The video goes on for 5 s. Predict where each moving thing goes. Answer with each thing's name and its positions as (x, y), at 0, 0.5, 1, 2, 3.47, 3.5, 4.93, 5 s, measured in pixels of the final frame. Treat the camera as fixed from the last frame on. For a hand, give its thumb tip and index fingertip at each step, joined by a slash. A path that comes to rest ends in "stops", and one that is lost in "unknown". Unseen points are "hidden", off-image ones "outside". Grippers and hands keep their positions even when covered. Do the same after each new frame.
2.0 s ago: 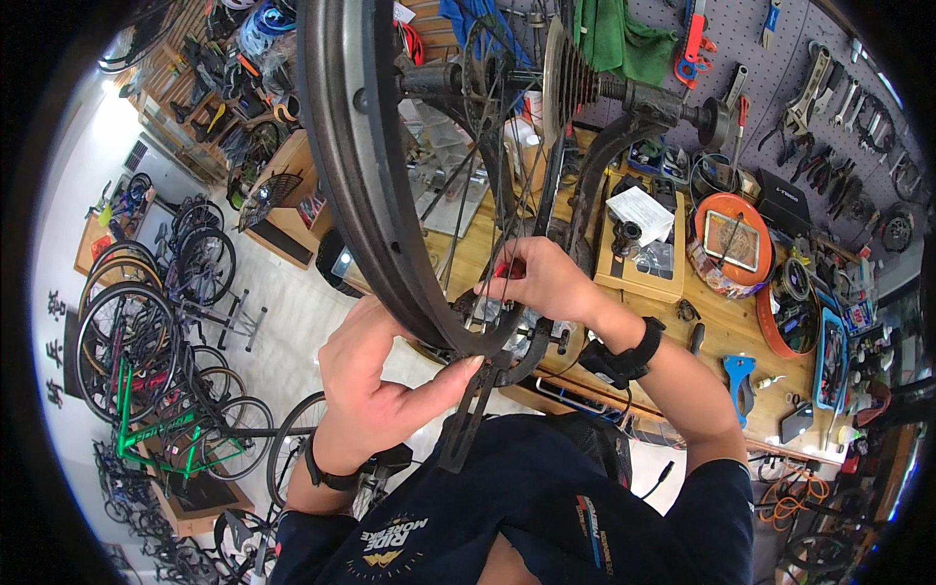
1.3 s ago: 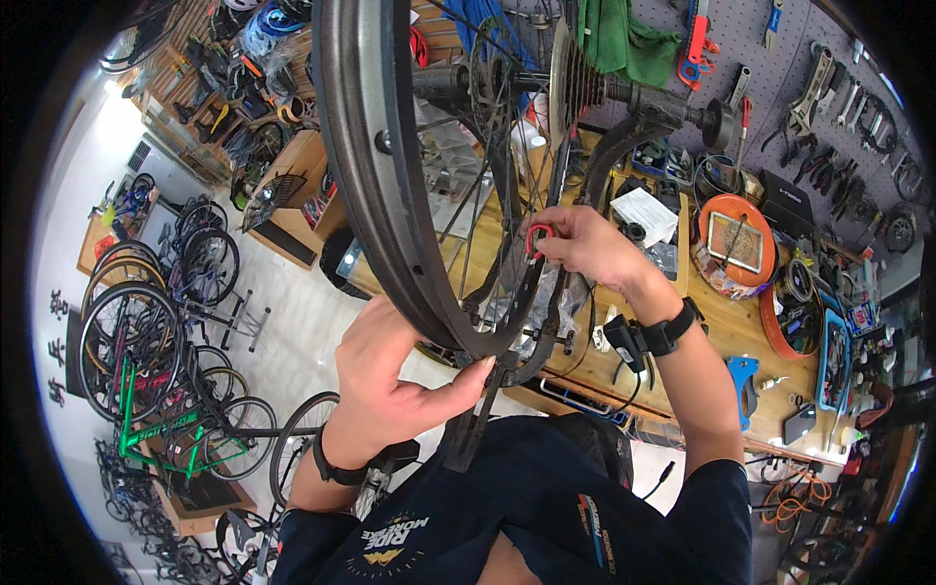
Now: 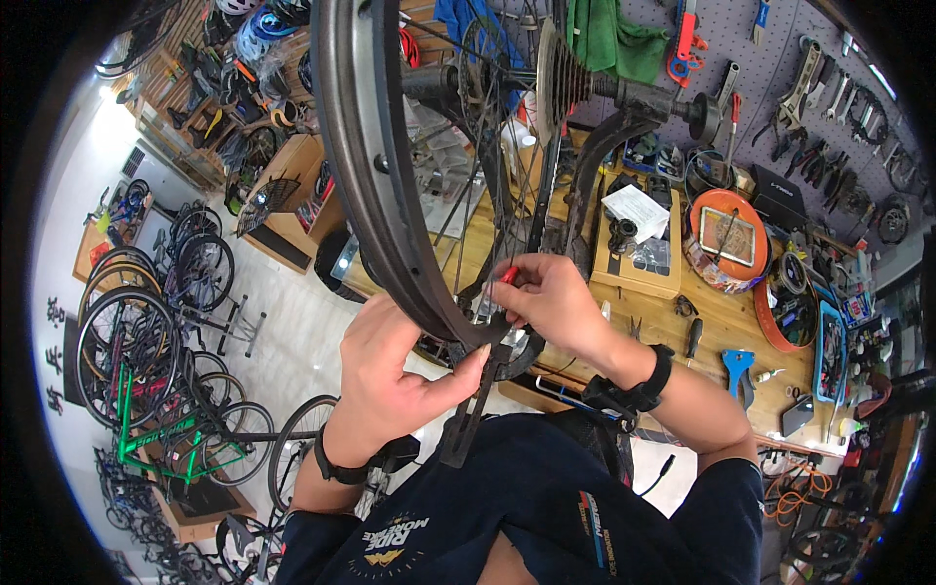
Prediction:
black spoked bicycle wheel: (468, 123) (469, 118) (468, 118) (468, 124) (472, 84) (472, 85) (469, 125) (458, 129)
red spoke wrench: (506, 278) (506, 282) (498, 268) (498, 280) (477, 280) (477, 282) hidden hidden
left hand: (473, 348)/(455, 321) (471, 348)/(460, 316) (472, 348)/(450, 321) (466, 339)/(436, 310) (426, 246)/(383, 167) (428, 246)/(383, 168) (459, 302)/(443, 251) (447, 283)/(434, 224)
right hand: (493, 292)/(495, 282) (491, 292)/(484, 257) (485, 275)/(501, 251) (479, 280)/(477, 274) (489, 272)/(472, 286) (487, 272)/(472, 285) (523, 268)/(488, 257) (523, 267)/(483, 259)

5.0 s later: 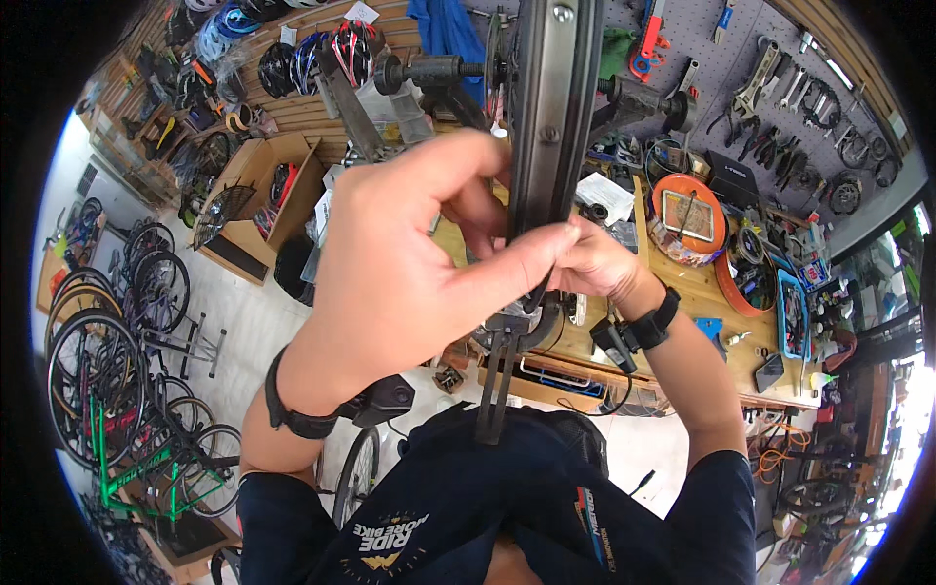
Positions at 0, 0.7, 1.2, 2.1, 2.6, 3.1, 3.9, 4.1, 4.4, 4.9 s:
black spoked bicycle wheel: (550, 105) (558, 124) (554, 127) (440, 12) (448, 49) (467, 62) (523, 49) (521, 26) (537, 29) (555, 56)
left hand: (531, 238)/(520, 186) (540, 295)/(530, 248) (531, 298)/(520, 267) (559, 148)/(489, 157) (526, 239)/(506, 212) (567, 206)/(545, 180) (550, 289)/(533, 259) (554, 260)/(518, 234) (546, 267)/(546, 232) (537, 303)/(528, 275)
right hand: (553, 237)/(504, 235) (518, 253)/(508, 249) (505, 274)/(499, 257) (614, 210)/(552, 198) (642, 274)/(605, 235) (557, 252)/(550, 219) (553, 271)/(550, 265) (557, 258)/(530, 254) (524, 257)/(500, 244) (521, 283)/(526, 269)

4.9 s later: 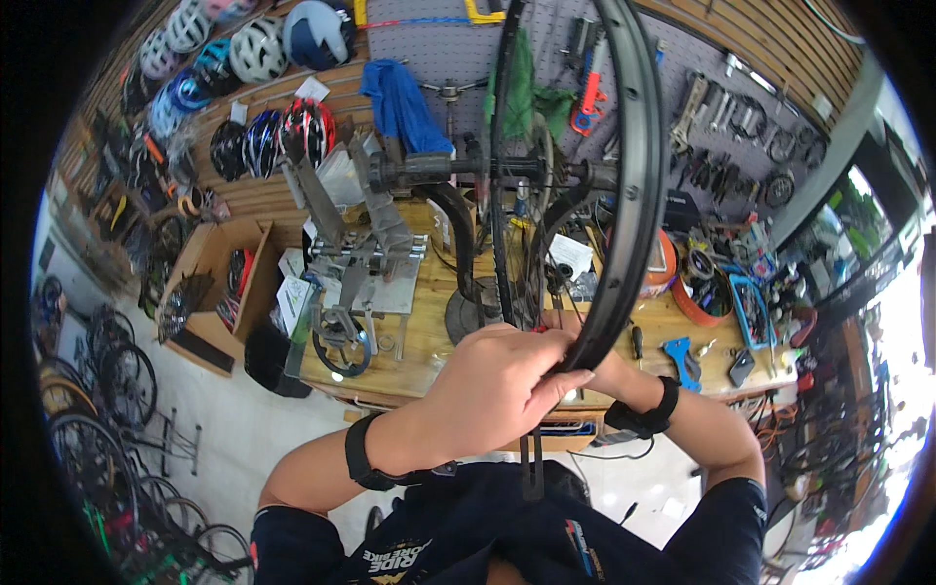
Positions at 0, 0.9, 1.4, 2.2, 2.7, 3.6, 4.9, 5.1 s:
black spoked bicycle wheel: (570, 173) (603, 253) (604, 224) (607, 263) (589, 224) (572, 181) stops
red spoke wrench: hidden hidden hidden hidden hidden (597, 301) (539, 336) (534, 337)
left hand: (582, 381)/(570, 361) (618, 143)/(602, 155) (594, 98)/(606, 82) (611, 242)/(619, 192) (594, 353)/(606, 303) (541, 301)/(518, 283) (546, 286)/(523, 261) (546, 284)/(533, 270)
right hand: (536, 359)/(538, 346) (549, 284)/(551, 302) (544, 245)/(536, 266) (542, 309)/(550, 321) (558, 346)/(541, 289) (598, 300)/(599, 303) (536, 348)/(523, 331) (533, 341)/(514, 329)

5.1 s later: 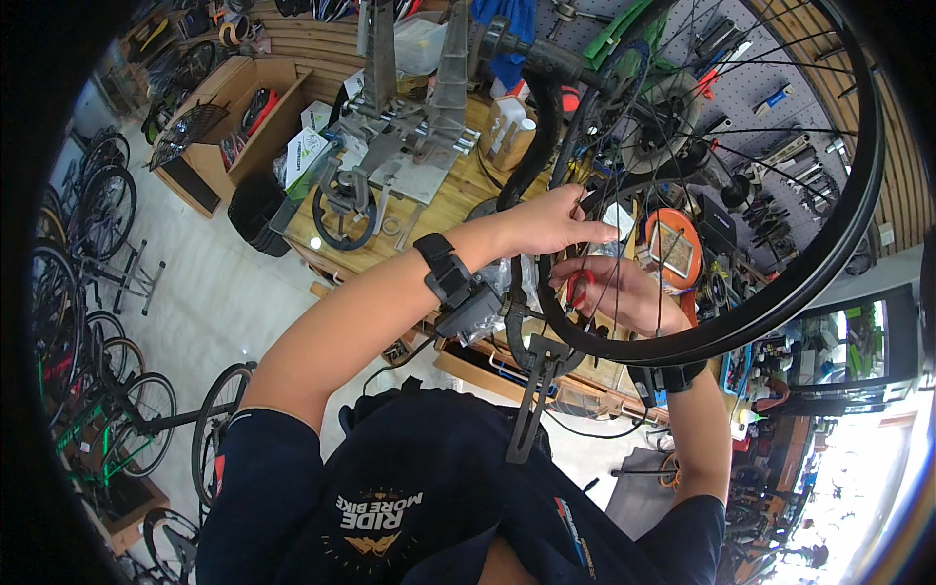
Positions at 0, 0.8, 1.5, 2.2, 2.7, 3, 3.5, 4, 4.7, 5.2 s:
red spoke wrench: (579, 288) (615, 308) (584, 293) (581, 297) (590, 308) (599, 298) (595, 295) (591, 298) (589, 300) (575, 305)
left hand: (615, 240)/(597, 219) (643, 237)/(604, 248) (639, 233)/(597, 244) (658, 225)/(598, 255) (639, 233)/(593, 246) (647, 233)/(602, 244) (642, 229)/(595, 238) (643, 230)/(593, 248) (634, 226)/(594, 246) (622, 233)/(604, 241)
right hand: (580, 294)/(559, 270) (650, 309)/(593, 292) (597, 278)/(580, 269) (600, 278)/(572, 273) (608, 280)/(588, 282) (614, 278)/(592, 280) (580, 286)/(580, 297) (589, 297)/(572, 286) (600, 299)/(571, 298) (568, 285)/(576, 285)

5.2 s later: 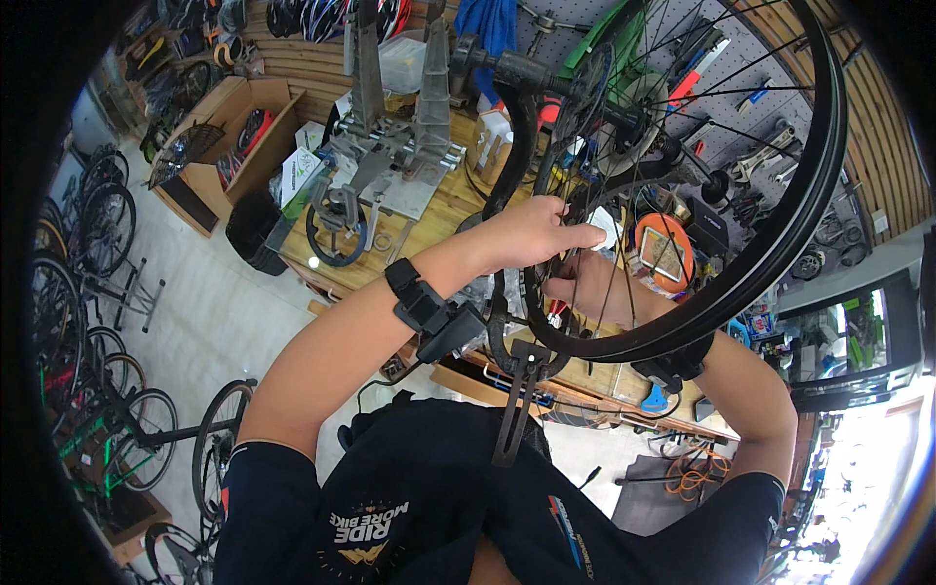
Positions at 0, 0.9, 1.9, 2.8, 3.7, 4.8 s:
black spoked bicycle wheel: (658, 146) (641, 227) (643, 190) (653, 151) (637, 145) (644, 143)
red spoke wrench: (557, 309) (556, 291) (554, 299) hidden (547, 284) (592, 239)
left hand: (599, 234)/(583, 244) (607, 222)/(582, 238) (601, 224)/(572, 244) (608, 237)/(567, 246) (589, 242)/(565, 230) (576, 255)/(569, 224)
right hand: (549, 289)/(559, 289) (571, 285)/(558, 286) (538, 274)/(549, 277) (550, 301)/(546, 293) (545, 289)/(540, 283) (597, 235)/(591, 233)

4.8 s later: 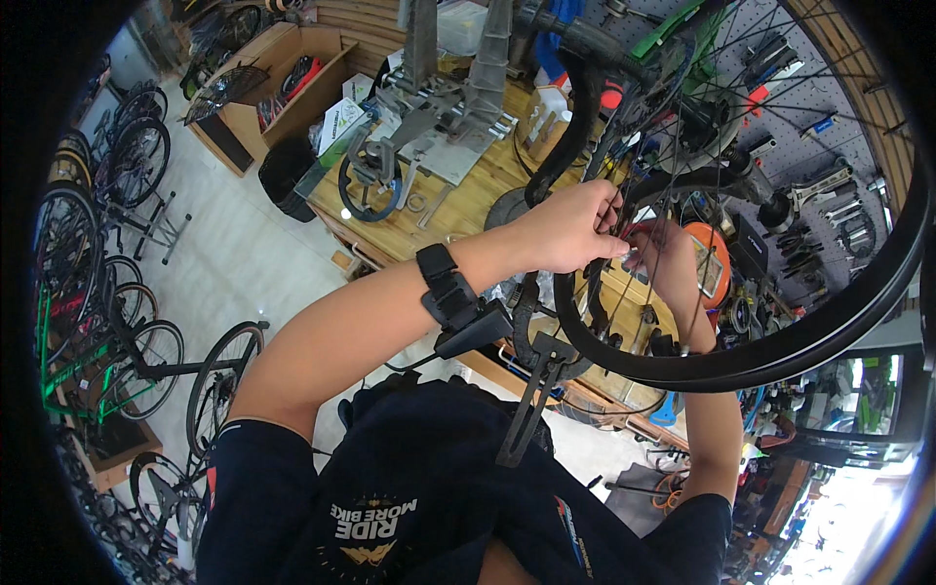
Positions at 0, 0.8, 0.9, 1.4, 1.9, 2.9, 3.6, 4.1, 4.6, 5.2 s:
black spoked bicycle wheel: (709, 146) (715, 144) (714, 142) (718, 152) (727, 155) (723, 151) (733, 166) (725, 177) (714, 149) (715, 149)
red spoke wrench: (636, 237) (648, 299) (636, 295) (640, 301) (648, 314) (630, 294) (642, 315) (648, 336) (631, 322) (632, 312)
left hand: (619, 251)/(616, 217) (628, 274)/(607, 234) (640, 276)/(610, 239) (580, 313)/(580, 308) (586, 317)/(579, 303) (631, 266)/(605, 222) (660, 293)/(627, 226) (612, 252)/(599, 236) (670, 252)/(629, 220) (622, 248)/(609, 208)
right hand: (642, 234)/(635, 230) (659, 299)/(653, 280) (649, 299)/(643, 278) (647, 310)/(646, 284) (652, 322)/(656, 297) (637, 304)/(637, 280) (649, 326)/(652, 301) (651, 350)/(651, 334) (640, 333)/(641, 309) (641, 320)/(643, 297)

